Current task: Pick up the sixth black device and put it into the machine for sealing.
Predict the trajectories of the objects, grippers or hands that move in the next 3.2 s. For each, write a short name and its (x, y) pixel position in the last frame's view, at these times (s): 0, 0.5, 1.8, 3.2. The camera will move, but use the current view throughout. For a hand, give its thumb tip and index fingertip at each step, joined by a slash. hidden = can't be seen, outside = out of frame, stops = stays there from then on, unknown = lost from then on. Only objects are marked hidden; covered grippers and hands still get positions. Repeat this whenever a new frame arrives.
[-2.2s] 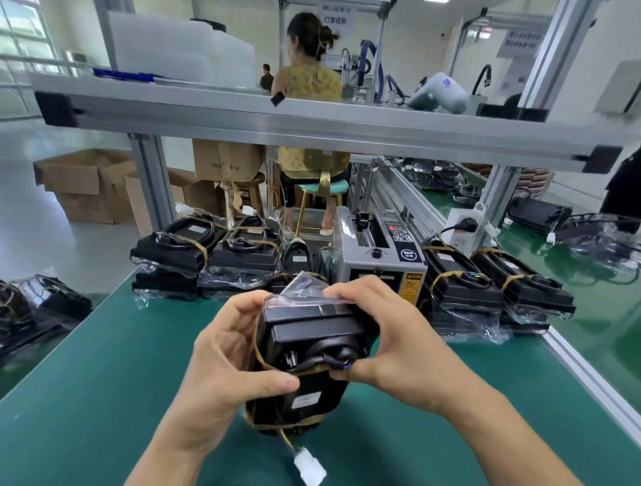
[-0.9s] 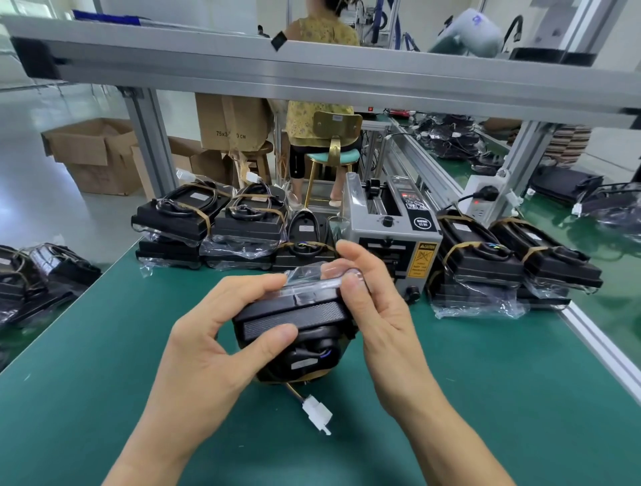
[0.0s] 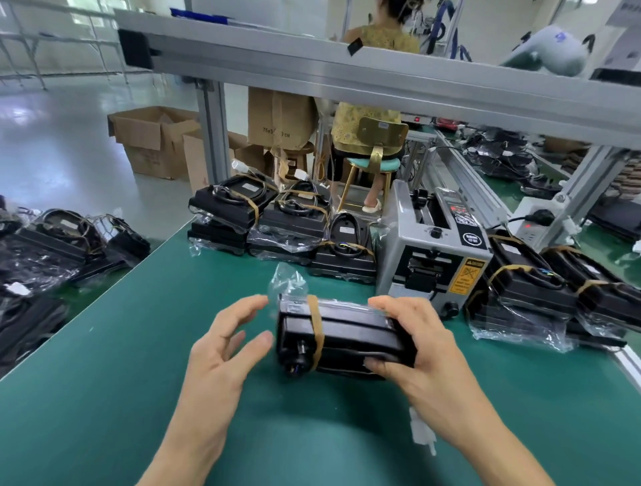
black device with rubber bands and plastic film: (343, 337) (344, 348) (350, 351) (361, 334)
left hand: (279, 341)/(276, 301) (292, 329)/(298, 305) (295, 315)/(294, 308) (371, 360)/(365, 300)
right hand: (365, 365)/(360, 311) (364, 373)/(359, 321) (389, 371)/(392, 309) (425, 393)/(471, 328)

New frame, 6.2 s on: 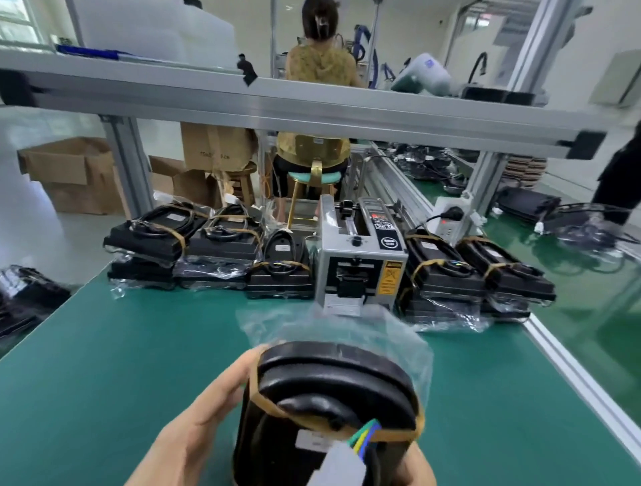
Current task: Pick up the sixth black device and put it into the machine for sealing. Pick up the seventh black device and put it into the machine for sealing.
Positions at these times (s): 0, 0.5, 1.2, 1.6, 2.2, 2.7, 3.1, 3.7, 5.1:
black device with rubber bands and plastic film: hidden hidden hidden (251, 358) (132, 352) (106, 321) (106, 325) (108, 318) (106, 325)

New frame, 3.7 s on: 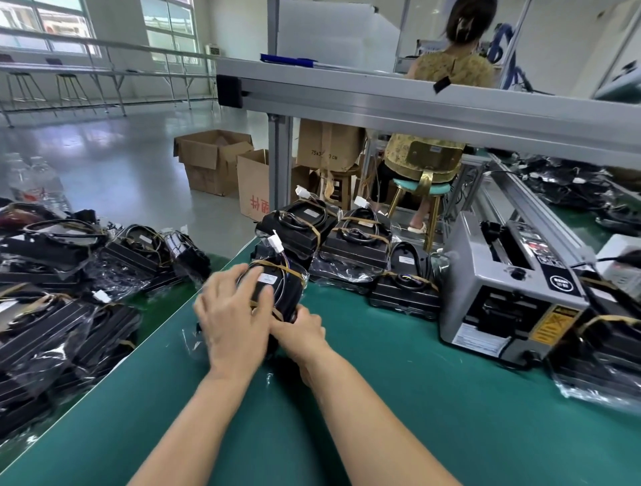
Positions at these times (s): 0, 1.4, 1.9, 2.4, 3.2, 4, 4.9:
black device with red lens and rubber bands: (613, 319) (613, 319) (613, 319) (611, 317) (524, 449) (436, 373) (449, 388)
left hand: (265, 286)/(260, 272) (359, 363)/(370, 341) (399, 421)/(398, 403) (403, 410)/(396, 402) (505, 392)/(494, 369) (421, 397)/(423, 300) (481, 355)/(465, 328)
right hand: (256, 309)/(287, 304) (592, 395)/(605, 351) (600, 372)/(629, 297) (604, 355)/(625, 299) outside (555, 411)/(559, 370) (492, 319)/(485, 334)

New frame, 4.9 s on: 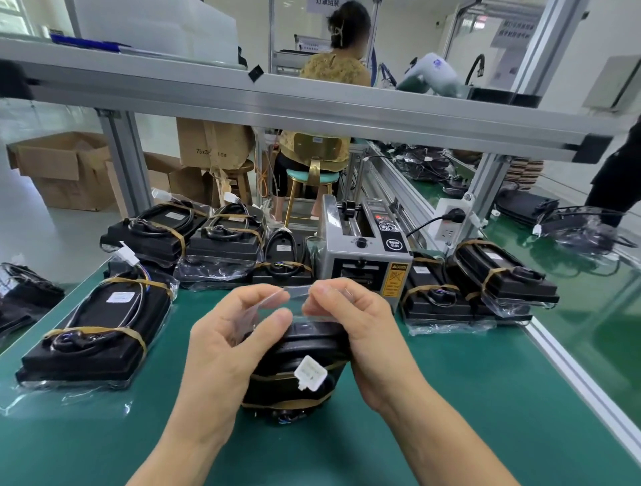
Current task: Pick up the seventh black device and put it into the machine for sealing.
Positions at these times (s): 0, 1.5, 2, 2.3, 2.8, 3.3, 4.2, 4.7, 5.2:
black device with red lens and rubber bands: (293, 359) (292, 353) (277, 355) (279, 353) (279, 351) (281, 366) (252, 369) (300, 379) (283, 376)
left hand: (302, 322)/(292, 300) (290, 387)/(291, 320) (298, 378)/(281, 320) (303, 375)/(291, 317) (303, 372)/(295, 316) (306, 377)/(294, 322) (268, 405)/(237, 324) (236, 426)/(221, 339) (286, 368)/(274, 319)
right hand: (310, 287)/(309, 301) (337, 297)/(308, 302) (371, 276)/(364, 283) (368, 272)/(366, 280) (327, 301)/(325, 315) (317, 337)/(309, 338) (309, 398)/(315, 301) (321, 400)/(322, 332) (302, 403)/(296, 339)

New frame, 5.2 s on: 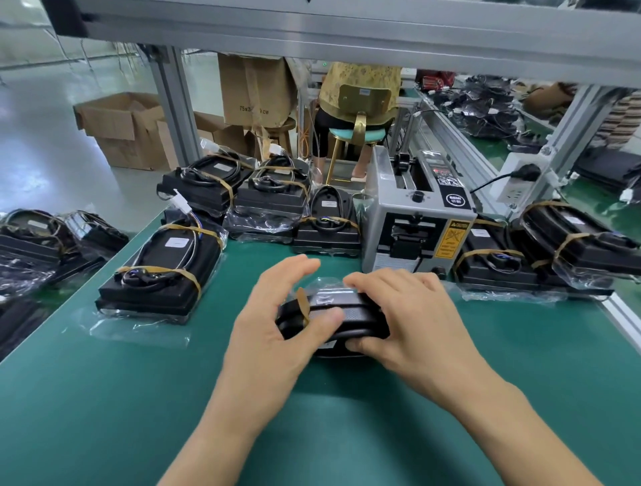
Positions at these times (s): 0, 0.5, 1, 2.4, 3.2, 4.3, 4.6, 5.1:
black device with red lens and rubber bands: (339, 321) (329, 325) (339, 331) (330, 338) (332, 342) (318, 346) (328, 338) (314, 345)
left hand: (337, 317)/(326, 266) (314, 330)/(308, 289) (324, 356)/(324, 303) (331, 361)/(326, 311) (333, 366)/(324, 312) (292, 377)/(293, 321) (345, 366)/(345, 291) (401, 358)/(394, 305)
right hand: (350, 353)/(345, 291) (350, 356)/(341, 294) (346, 289)/(342, 290) (326, 322)/(330, 339) (341, 319)/(342, 321) (397, 307)/(413, 268) (386, 298)/(380, 288) (394, 302)/(376, 288)

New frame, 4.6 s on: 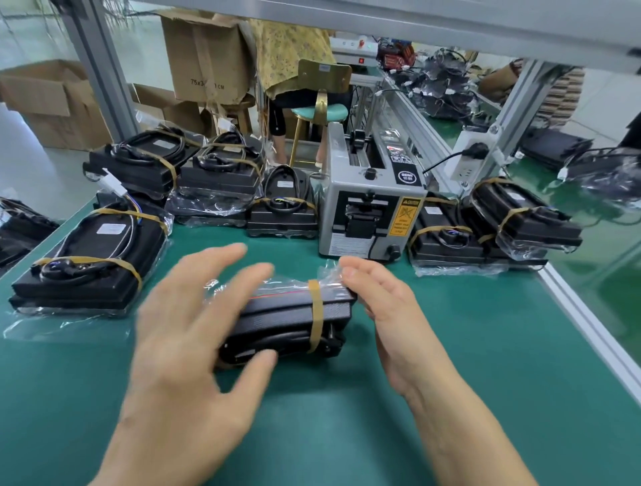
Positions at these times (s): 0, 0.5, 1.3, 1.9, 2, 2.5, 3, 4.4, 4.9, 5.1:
black device with red lens and rubber bands: (278, 322) (261, 330) (238, 341) (240, 346) (240, 349) (238, 346) (236, 340) (236, 346) stops
left hand: (290, 350)/(288, 272) (349, 337)/(344, 284) (339, 336)/(326, 289) (332, 346)/(326, 286) (329, 348)/(326, 291) (338, 368)/(323, 307) (329, 354)/(321, 302) (333, 344)/(319, 294) (300, 318)/(316, 293) (299, 316)/(316, 289)
right hand: (337, 277)/(331, 268) (343, 281)/(327, 268) (328, 303)/(320, 285) (321, 281)/(308, 279) (315, 285)/(309, 295) (353, 256)/(349, 260) (371, 211)/(379, 216) (330, 308)/(322, 322) stops

